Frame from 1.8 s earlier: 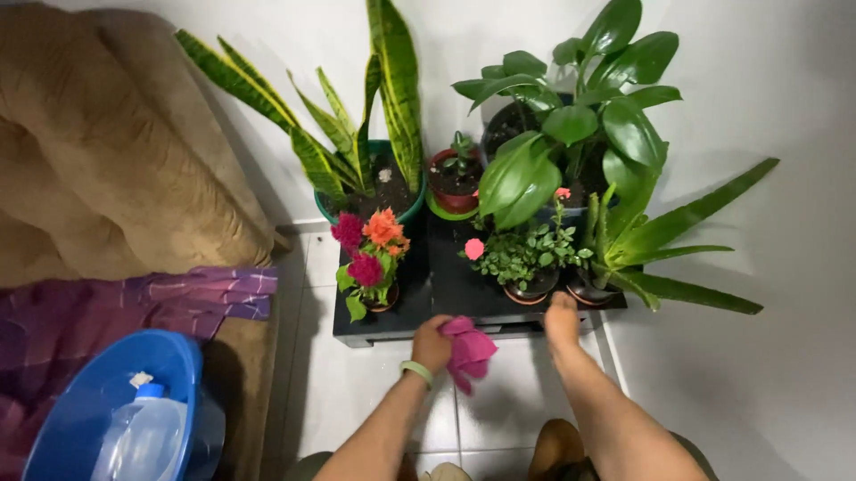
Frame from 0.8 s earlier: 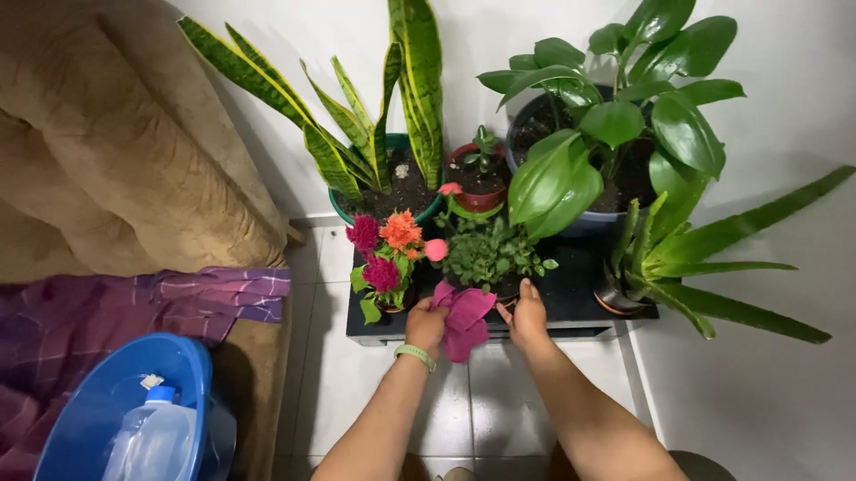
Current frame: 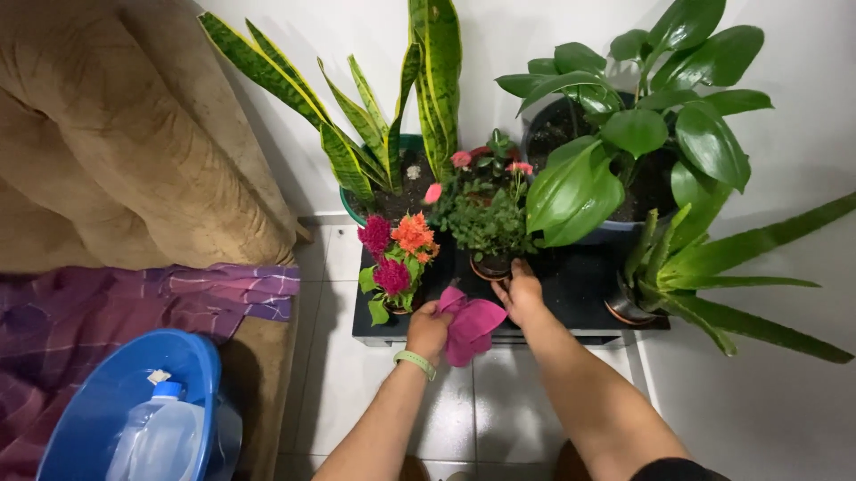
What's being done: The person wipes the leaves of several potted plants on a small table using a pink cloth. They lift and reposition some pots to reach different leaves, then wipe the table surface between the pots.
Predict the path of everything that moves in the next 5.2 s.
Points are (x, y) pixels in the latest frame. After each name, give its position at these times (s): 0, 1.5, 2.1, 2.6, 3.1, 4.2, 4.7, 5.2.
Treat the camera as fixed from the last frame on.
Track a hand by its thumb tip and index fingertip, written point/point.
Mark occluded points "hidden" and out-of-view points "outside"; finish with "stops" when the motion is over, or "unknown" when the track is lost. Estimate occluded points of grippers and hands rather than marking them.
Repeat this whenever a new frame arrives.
pink cloth: (469, 325) (586, 282) (606, 282) (591, 281) (619, 281) (566, 307) (623, 352) (704, 478)
potted aloe plant: (647, 285) (656, 284) (659, 277) (658, 278) (680, 280) (751, 313) stops
left hand: (457, 310)/(455, 304) (580, 305)/(595, 288) (608, 275)/(607, 263) (599, 277)/(594, 269) (630, 266)/(625, 257) (548, 282)/(558, 279) (613, 331)/(633, 333) (705, 394)/(710, 368)
right hand: (517, 257)/(518, 259) (706, 336)/(695, 333) (730, 353)/(721, 347) (777, 382)/(770, 373) (751, 372)/(752, 364) (716, 331)/(716, 324) (711, 437)/(719, 378) (724, 364)/(704, 344)

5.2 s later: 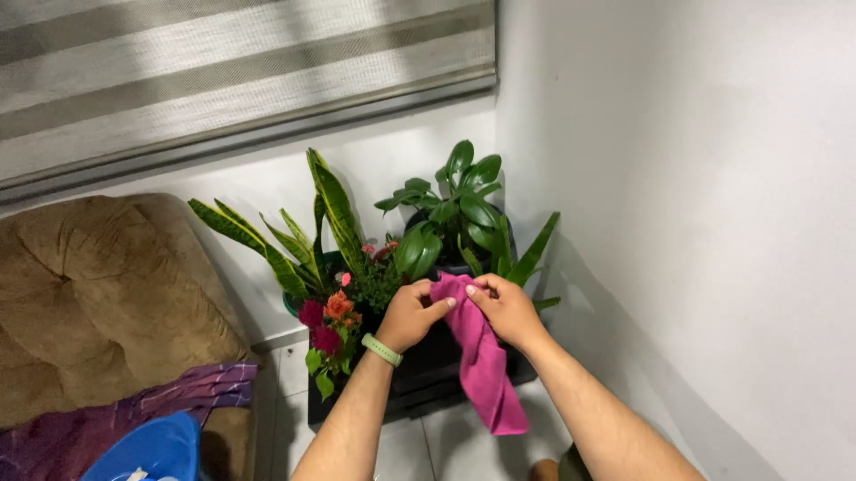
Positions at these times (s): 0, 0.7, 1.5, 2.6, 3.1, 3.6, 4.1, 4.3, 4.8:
pink cloth: (479, 350) (457, 297) (486, 341) (491, 325) (478, 341) (482, 327) (479, 326) (471, 320) (479, 326)
left hand: (453, 299)/(455, 289) (475, 262)/(480, 252) (503, 299)/(499, 302) (512, 284)/(506, 290) (511, 290)/(509, 291) (507, 292)/(505, 290) (500, 281)/(499, 280) (491, 282)/(490, 279) (499, 282)/(498, 281)
right hand: (470, 291)/(466, 288) (547, 268)/(547, 271) (517, 270)/(516, 277) (524, 277)/(518, 277) (525, 282)/(530, 281) (525, 282)/(530, 280) (521, 279)/(531, 278) (519, 273)/(531, 280) (520, 271)/(530, 279)

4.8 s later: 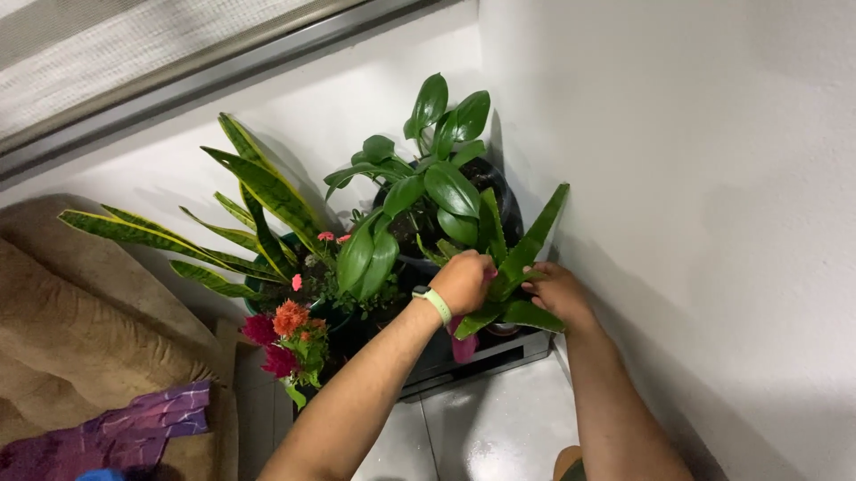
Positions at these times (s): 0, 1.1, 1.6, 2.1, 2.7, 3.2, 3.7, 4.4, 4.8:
pink cloth: (463, 342) (463, 337) (441, 358) (472, 317) (450, 330) (616, 344) (609, 359) (540, 301) (620, 394)
left hand: (488, 281)/(487, 278) (482, 262)/(489, 250) (440, 300)/(454, 281) (472, 287)/(490, 279) (484, 260)/(480, 238) (421, 309)/(434, 291) (493, 332)/(467, 303) (486, 321)/(473, 302) (485, 322)/(471, 302)
right hand: (516, 266)/(532, 268) (518, 266)/(530, 270) (546, 256)/(546, 240) (465, 301)/(468, 286) (514, 292)/(506, 248) (732, 316)/(697, 295) (605, 306)/(606, 322) (546, 312)/(544, 301) (638, 363)/(634, 310)

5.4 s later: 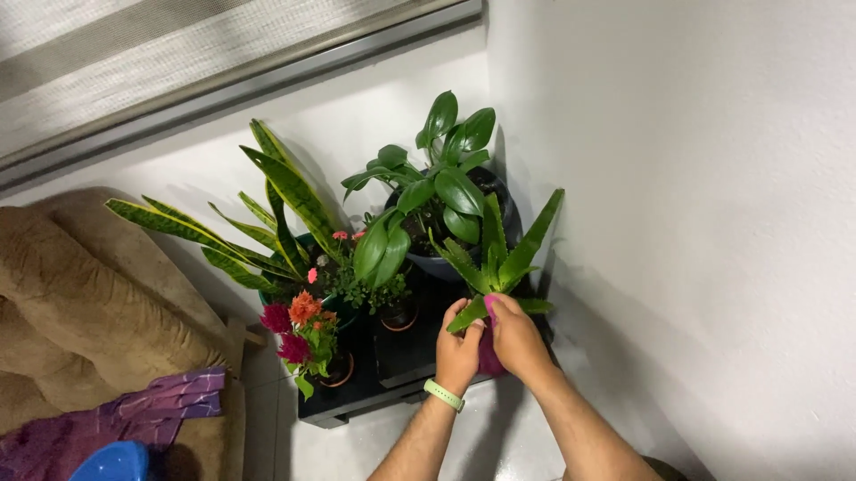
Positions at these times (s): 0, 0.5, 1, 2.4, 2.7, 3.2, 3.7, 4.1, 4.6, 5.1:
pink cloth: (490, 342) (486, 327) (477, 318) (485, 331) (489, 346) (488, 352) (492, 356) (485, 344) (470, 356) (363, 393)
left hand: (477, 322)/(464, 301) (480, 318)/(476, 298) (473, 316)/(485, 313) (478, 318)/(468, 296) (478, 314)/(468, 295) (480, 314)/(469, 295) (480, 313)/(469, 295) (482, 306)/(468, 292) (452, 336)/(452, 310) (314, 352)/(320, 368)
right hand: (497, 321)/(489, 300) (495, 326)/(481, 309) (482, 318)/(471, 319) (487, 327)/(484, 302) (485, 325)/(482, 298) (490, 332)/(487, 301) (491, 330)/(487, 301) (487, 316)/(479, 301) (464, 324)/(453, 311) (390, 344)/(385, 334)

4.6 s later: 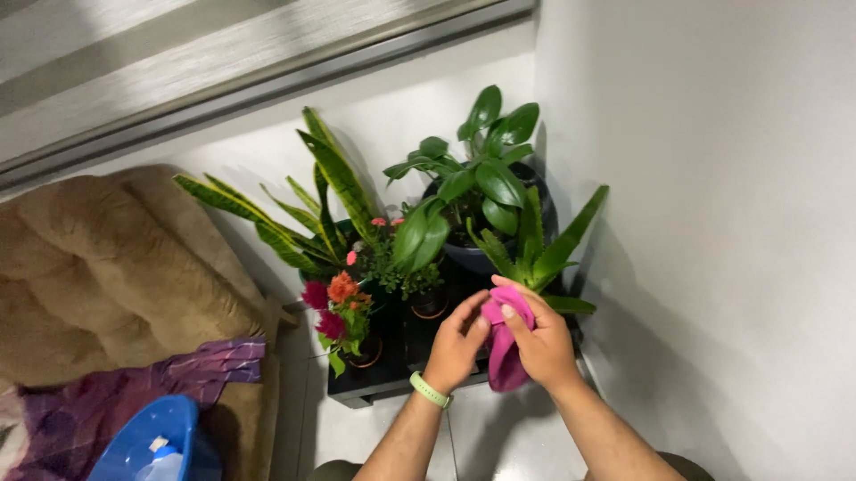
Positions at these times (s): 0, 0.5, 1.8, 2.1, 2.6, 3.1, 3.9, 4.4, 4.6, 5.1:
pink cloth: (507, 337) (402, 364) (392, 260) (423, 316) (444, 300) (410, 296) (361, 377) (278, 415) (283, 406) (318, 401)
left hand: (489, 318)/(489, 294) (360, 319)/(364, 335) (427, 268)/(435, 251) (434, 230)/(439, 209) (436, 274)/(442, 254) (413, 242)/(417, 213) (344, 350)/(358, 321) (255, 391)/(247, 361) (265, 385)/(254, 362) (309, 372)/(304, 354)
right hand: (502, 305)/(492, 293) (428, 321)/(423, 312) (444, 231)/(422, 227) (446, 230)/(423, 227) (452, 224)/(429, 219) (450, 215)/(423, 210) (410, 266)/(396, 260) (356, 318)/(353, 311) (367, 338)/(364, 335) (344, 373)/(348, 365)

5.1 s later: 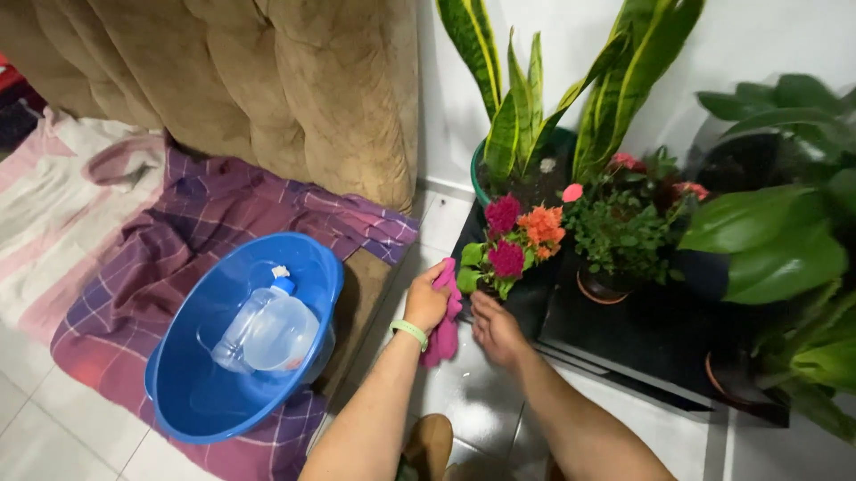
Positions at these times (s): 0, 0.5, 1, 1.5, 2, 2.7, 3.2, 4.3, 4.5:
pink cloth: (443, 321) (445, 327) (461, 279) (466, 278) (446, 275) (469, 354) (472, 352) (450, 312) (435, 256)
left hand: (447, 286)/(447, 262) (452, 300)/(458, 266) (453, 314)/(463, 278) (457, 315)/(468, 279) (440, 305)/(447, 272) (488, 312)/(503, 284) (493, 317)/(507, 292) (447, 274)/(452, 253) (434, 264)/(439, 241)
right hand: (476, 304)/(478, 294) (477, 282)/(466, 281) (482, 276)/(471, 275) (482, 280)/(474, 279) (494, 311)/(491, 299) (523, 284)/(505, 284) (525, 282)/(504, 284) (478, 296)/(475, 294) (463, 284)/(482, 271)

